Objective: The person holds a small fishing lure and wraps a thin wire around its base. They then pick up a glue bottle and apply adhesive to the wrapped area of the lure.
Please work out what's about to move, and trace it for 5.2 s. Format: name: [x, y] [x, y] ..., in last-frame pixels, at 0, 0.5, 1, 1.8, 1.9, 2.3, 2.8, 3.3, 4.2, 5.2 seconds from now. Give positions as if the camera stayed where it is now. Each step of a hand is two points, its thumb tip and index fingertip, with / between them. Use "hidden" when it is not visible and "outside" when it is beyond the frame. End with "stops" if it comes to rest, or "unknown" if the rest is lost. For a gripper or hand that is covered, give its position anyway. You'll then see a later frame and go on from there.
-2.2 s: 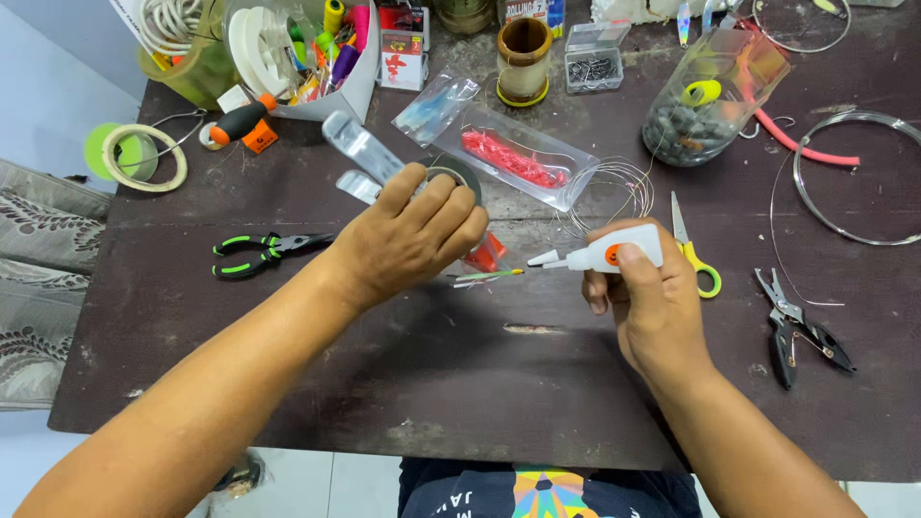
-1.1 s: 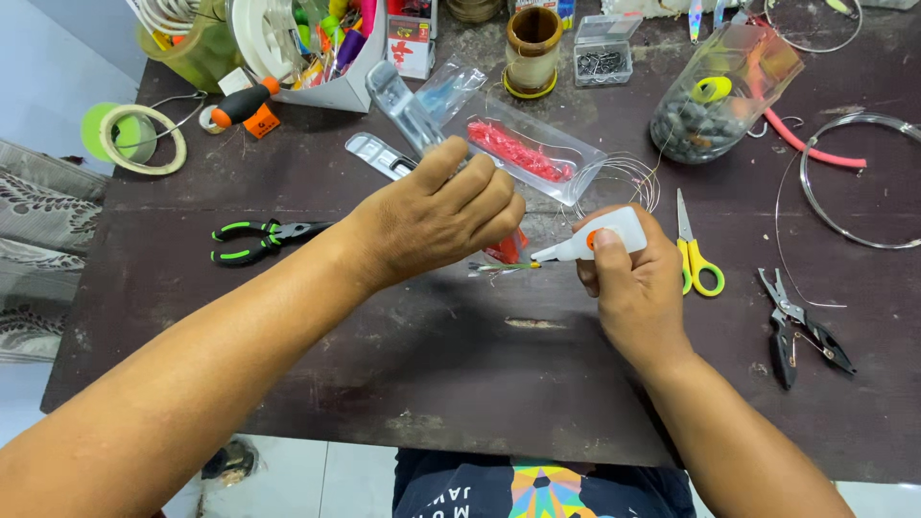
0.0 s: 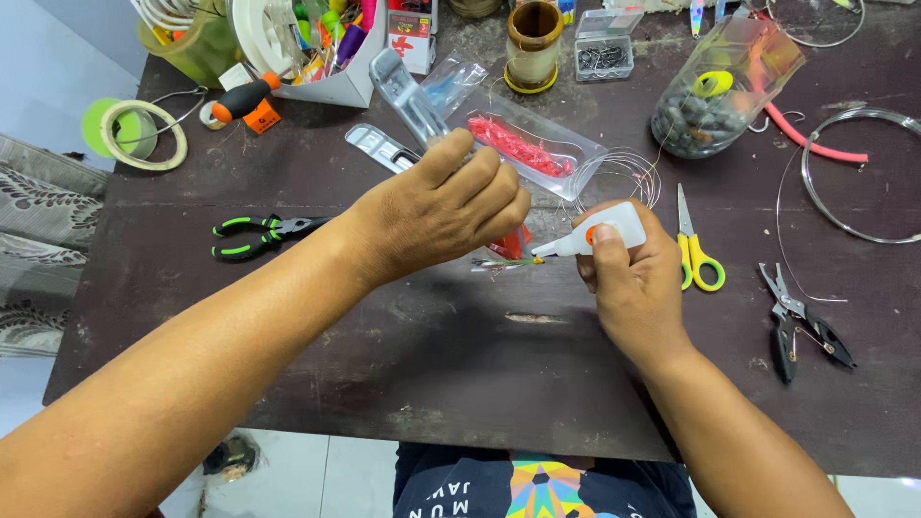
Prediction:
white glue bottle: [600, 232] [601, 232] [601, 231] [606, 232] [606, 232] [604, 232] [601, 233] [650, 225] [594, 227] [579, 232]
metal spring clamp with orange tips: [437, 160] [437, 159] [435, 157] [433, 158] [433, 158] [435, 158] [431, 159] [426, 169] [413, 272] [421, 272]
small fishing lure with shiny tinsel: [509, 262] [512, 260] [511, 259] [510, 260] [510, 259] [511, 259] [508, 260] [509, 262] [506, 232] [515, 238]
left hand: [510, 191]/[504, 191] [512, 190]/[508, 188] [507, 189]/[507, 187] [514, 195]/[505, 185] [512, 193]/[505, 184] [510, 193]/[506, 186] [509, 193]/[505, 186] [496, 184]/[495, 176] [489, 236]/[467, 286] [503, 247]/[479, 287]
right hand: [597, 224]/[572, 232] [600, 225]/[574, 233] [596, 223]/[571, 231] [601, 224]/[577, 233] [602, 224]/[578, 233] [598, 224]/[575, 232] [598, 226]/[573, 232] [650, 216]/[616, 216] [589, 224]/[577, 220] [571, 231]/[563, 227]

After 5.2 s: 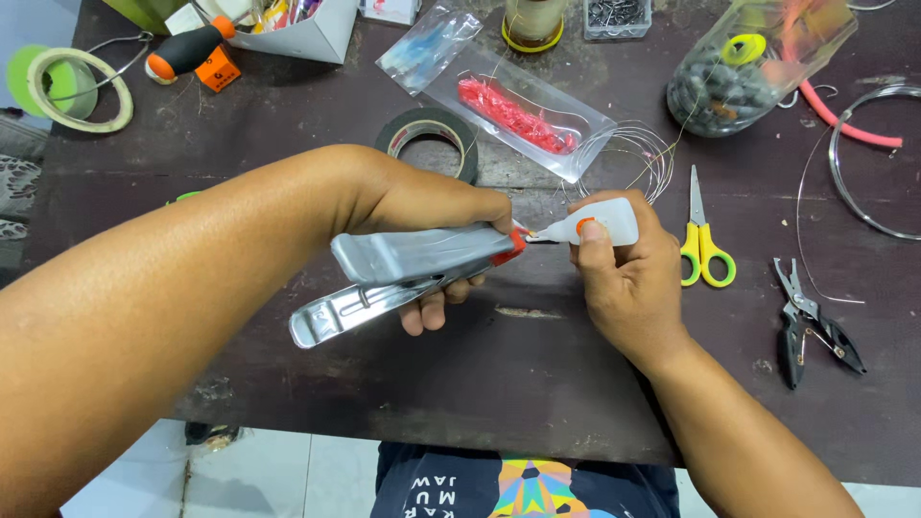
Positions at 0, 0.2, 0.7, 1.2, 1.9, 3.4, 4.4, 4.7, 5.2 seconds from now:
white glue bottle: [596, 224] [595, 223] [600, 223] [637, 217] [626, 236] [722, 201] [824, 202] [812, 187] [784, 203]
metal spring clamp with orange tips: [413, 269] [412, 270] [408, 269] [407, 275] [417, 217] [406, 212] [369, 280] [336, 204] [337, 311]
small fishing lure with shiny tinsel: [522, 232] [523, 231] [521, 230] [523, 220] [498, 248] [499, 263] [446, 261] [428, 260] [424, 305]
left hand: [508, 241]/[479, 286] [513, 243]/[475, 290] [508, 239]/[479, 285] [508, 231]/[475, 279] [479, 269]/[471, 198] [464, 273]/[466, 201] [429, 311]/[432, 303] [397, 252]/[388, 194] [405, 336]/[401, 341]
right hand: [587, 223]/[576, 217] [586, 221]/[575, 215] [593, 222]/[581, 217] [635, 212]/[617, 206] [623, 234]/[601, 222] [713, 217]/[731, 193] [832, 226]/[779, 238] [811, 215]/[759, 205] [784, 217]/[734, 204]

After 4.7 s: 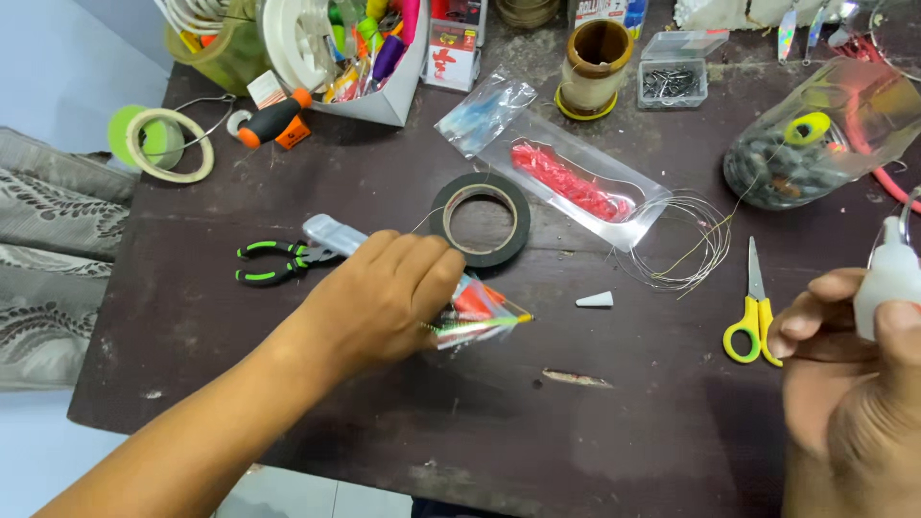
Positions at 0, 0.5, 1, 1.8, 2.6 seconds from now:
white glue bottle: [891, 281] [857, 290] [845, 309] [831, 280] [752, 277]
metal spring clamp with orange tips: [403, 269] [420, 398] [413, 350] [393, 272] [397, 282]
small fishing lure with shiny tinsel: [486, 325] [487, 377] [487, 455] [467, 307] [482, 317]
left hand: [455, 313]/[452, 262] [484, 428]/[480, 433] [456, 378]/[458, 361] [457, 318]/[436, 267] [457, 347]/[441, 281]
right hand: [892, 311]/[831, 292] [858, 306]/[800, 284] [871, 330]/[812, 289] [827, 299]/[839, 268] [742, 298]/[769, 264]

